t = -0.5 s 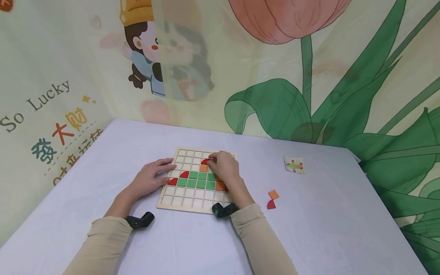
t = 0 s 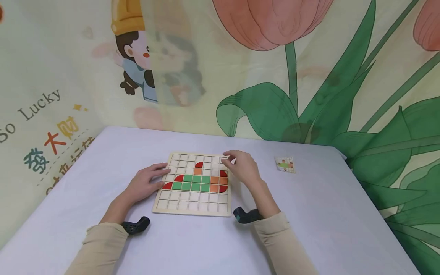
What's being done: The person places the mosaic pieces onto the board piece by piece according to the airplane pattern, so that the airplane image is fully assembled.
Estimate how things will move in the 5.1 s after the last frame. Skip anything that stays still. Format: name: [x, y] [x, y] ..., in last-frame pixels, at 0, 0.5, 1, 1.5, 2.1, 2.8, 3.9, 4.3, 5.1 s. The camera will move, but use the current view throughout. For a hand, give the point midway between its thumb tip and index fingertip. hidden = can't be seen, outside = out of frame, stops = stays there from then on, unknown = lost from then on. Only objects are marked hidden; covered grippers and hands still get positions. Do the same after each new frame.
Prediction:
orange square tile: [266, 191] [266, 191] [266, 193] [261, 186] [258, 185] [255, 180] [251, 178] [245, 180] [230, 181]
right hand: [222, 159] [265, 192] [270, 198] [263, 189] [259, 186] [256, 182] [252, 181] [245, 181] [231, 182]

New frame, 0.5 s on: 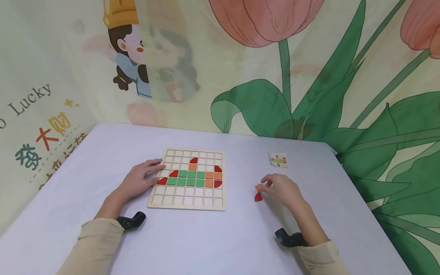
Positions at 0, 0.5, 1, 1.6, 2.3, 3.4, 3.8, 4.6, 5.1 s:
orange square tile: [260, 188] [260, 188] [255, 182] [252, 181] [249, 176] [245, 174] [239, 175] [225, 176] [212, 181]
right hand: [259, 187] [264, 193] [257, 184] [253, 182] [251, 178] [247, 176] [240, 177] [226, 178] [213, 182]

